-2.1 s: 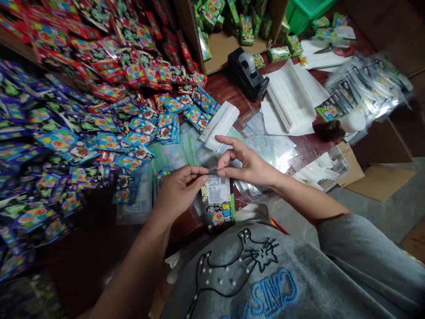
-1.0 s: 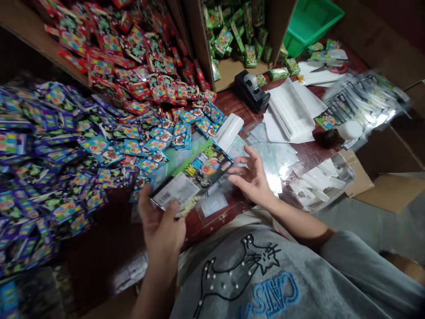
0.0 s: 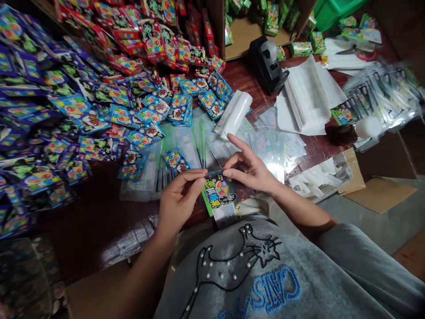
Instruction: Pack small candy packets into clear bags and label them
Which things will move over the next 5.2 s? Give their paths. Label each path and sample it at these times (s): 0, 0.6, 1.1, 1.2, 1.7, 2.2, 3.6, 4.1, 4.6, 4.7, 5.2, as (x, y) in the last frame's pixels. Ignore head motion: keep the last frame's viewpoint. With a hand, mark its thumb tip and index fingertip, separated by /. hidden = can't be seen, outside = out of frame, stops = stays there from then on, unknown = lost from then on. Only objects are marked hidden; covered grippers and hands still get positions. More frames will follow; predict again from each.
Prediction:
clear candy bag with green and black print: (219, 199) (223, 199) (225, 201) (225, 204) (202, 211) (122, 248) (90, 242) stops
clear candy bag with green and black print: hidden hidden hidden hidden hidden hidden (206, 226) (199, 229) (163, 235) (165, 233) (155, 205)
left hand: (204, 179)/(204, 177) (208, 173)/(206, 174) (215, 185)/(209, 183) (215, 186)/(210, 184) (168, 199)/(166, 197) (120, 197)/(111, 192) (202, 219)/(203, 217) (195, 222)/(193, 228) (154, 228)/(151, 235) (152, 248)/(158, 225) (137, 220)/(140, 201)
right hand: (223, 176)/(224, 136) (223, 170)/(227, 131) (230, 183)/(223, 170) (223, 188)/(223, 185) (181, 195)/(175, 183) (246, 200)/(243, 159) (192, 208)/(193, 202) (183, 214)/(172, 208) (150, 217)/(148, 219) (148, 234)/(146, 234) (133, 206)/(155, 196)

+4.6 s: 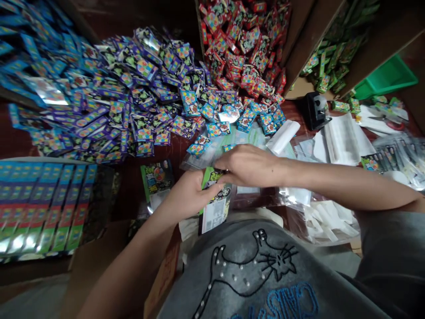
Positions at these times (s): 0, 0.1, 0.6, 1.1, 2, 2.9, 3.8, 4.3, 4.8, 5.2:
clear candy bag with green and black print: (215, 200) (216, 197) (200, 174) (196, 181) (211, 179) stops
blue candy packet: (231, 154) (231, 154) (231, 154) (231, 154) (245, 151) (231, 159) (228, 156) stops
purple candy packet: hidden hidden hidden hidden hidden (228, 147) (236, 152) stops
red candy packet: hidden hidden hidden hidden hidden hidden hidden hidden (256, 140) (269, 181)
green candy packet: hidden hidden hidden hidden hidden hidden hidden hidden (339, 84) (297, 179)
left hand: (225, 186)/(216, 192) (223, 198)/(222, 188) (206, 180)/(203, 170) unknown
right hand: (221, 179)/(220, 180) (222, 188)/(223, 186) (203, 170)/(211, 172) (210, 191)/(215, 195) (246, 147)/(246, 142) (236, 139)/(234, 140) (263, 103)/(263, 84) (317, 83)/(330, 80) (325, 97)/(344, 80) (285, 196)/(299, 166)

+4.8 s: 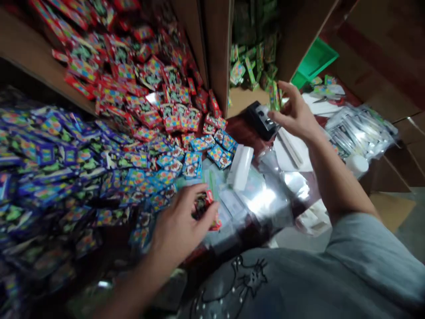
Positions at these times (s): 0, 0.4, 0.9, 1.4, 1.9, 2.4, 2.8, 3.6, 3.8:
clear candy bag with green and black print: (164, 305) (164, 305) (164, 305) (164, 305) (164, 305) (162, 297) (155, 316) (199, 277) (194, 278)
blue candy packet: (187, 221) (187, 221) (187, 221) (187, 221) (187, 221) (191, 225) (197, 258) (222, 250) (215, 252)
purple candy packet: (201, 208) (201, 208) (201, 208) (201, 208) (201, 208) (201, 216) (204, 238) (229, 240) (225, 243)
red candy packet: (208, 209) (247, 228) (250, 229) (246, 215) (247, 220) (247, 220) hidden hidden hidden
green candy packet: (274, 96) (275, 208) (284, 217) (269, 205) (262, 206) (259, 204) stops
left hand: (215, 204)/(210, 191) (258, 239)/(245, 206) (252, 234)/(249, 207) (252, 225)/(246, 205) (197, 280)/(199, 245) (169, 301)/(190, 272) (180, 297)/(152, 275) (214, 272)/(199, 245) (209, 270)/(192, 246)
right hand: (267, 114)/(278, 88) (271, 231)/(272, 188) (279, 235)/(269, 205) (273, 207)/(269, 187) (262, 218)/(247, 192) (200, 244)/(177, 215) (205, 276)/(183, 246) (239, 254)/(215, 236) (236, 258)/(212, 239)

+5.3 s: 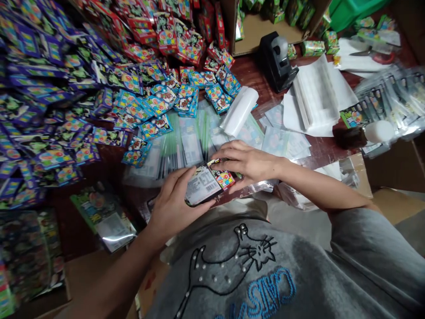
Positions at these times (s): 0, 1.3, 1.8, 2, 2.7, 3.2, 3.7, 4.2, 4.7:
clear candy bag with green and black print: (198, 187) (193, 188) (197, 184) (199, 187) (198, 194) (193, 195) (204, 191) (208, 193) (208, 183)
green candy packet: hidden (188, 140) (181, 122) (185, 141) hidden hidden hidden hidden hidden
left hand: (212, 197)/(199, 167) (188, 170)/(177, 148) (189, 165)/(184, 154) (190, 171)/(184, 159) (189, 176)/(169, 156) (184, 183)/(174, 170) unknown
right hand: (227, 194)/(210, 171) (183, 159)/(163, 122) (180, 127)/(161, 99) (189, 146)/(167, 130) (188, 159)/(150, 147) (199, 171)/(200, 152) (208, 165)/(201, 157) (205, 160)/(211, 158) (224, 123)/(217, 122)

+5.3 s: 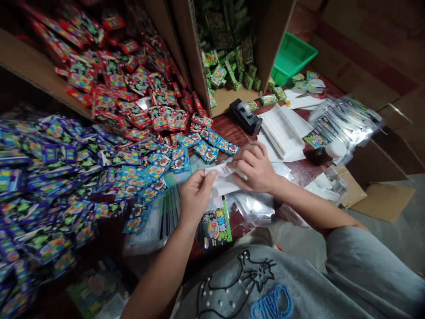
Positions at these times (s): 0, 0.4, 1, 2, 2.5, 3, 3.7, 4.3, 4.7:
clear candy bag with green and black print: (216, 223) (216, 223) (216, 223) (213, 218) (214, 227) (221, 236) (222, 244) (169, 206) (206, 223)
curled white label backing sheet: (224, 178) (238, 188) (251, 196) (307, 192) hidden hidden hidden hidden hidden
left hand: (216, 172)/(216, 175) (223, 180)/(219, 174) (230, 183)/(226, 185) (232, 189)/(225, 175) (211, 208)/(205, 202) (210, 216)/(211, 210) (208, 224)/(204, 217) (152, 241)/(120, 229) (196, 247)/(181, 242)
right hand: (232, 175)/(227, 168) (228, 180)/(232, 178) (237, 180)/(231, 162) (317, 189)/(340, 165) unknown

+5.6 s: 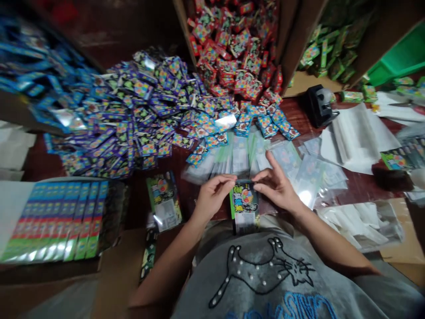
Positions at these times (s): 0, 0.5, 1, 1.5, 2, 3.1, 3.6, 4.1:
clear candy bag with green and black print: (164, 200) (164, 200) (164, 200) (164, 200) (164, 200) (132, 224) (138, 228) (148, 210)
clear candy bag with green and black print: (244, 206) (243, 207) (247, 209) (241, 210) (241, 212) (147, 225) (153, 227) (163, 213)
left hand: (233, 183)/(232, 184) (237, 184)/(233, 182) (241, 188)/(236, 184) (235, 190)/(232, 185) (237, 191)/(233, 185) unknown
right hand: (253, 186)/(264, 150) (248, 180)/(256, 145) (249, 189)/(250, 184) (248, 193)/(248, 165) (242, 189)/(234, 185) (161, 210)/(139, 187) (161, 209)/(145, 209) (178, 203)/(161, 192)

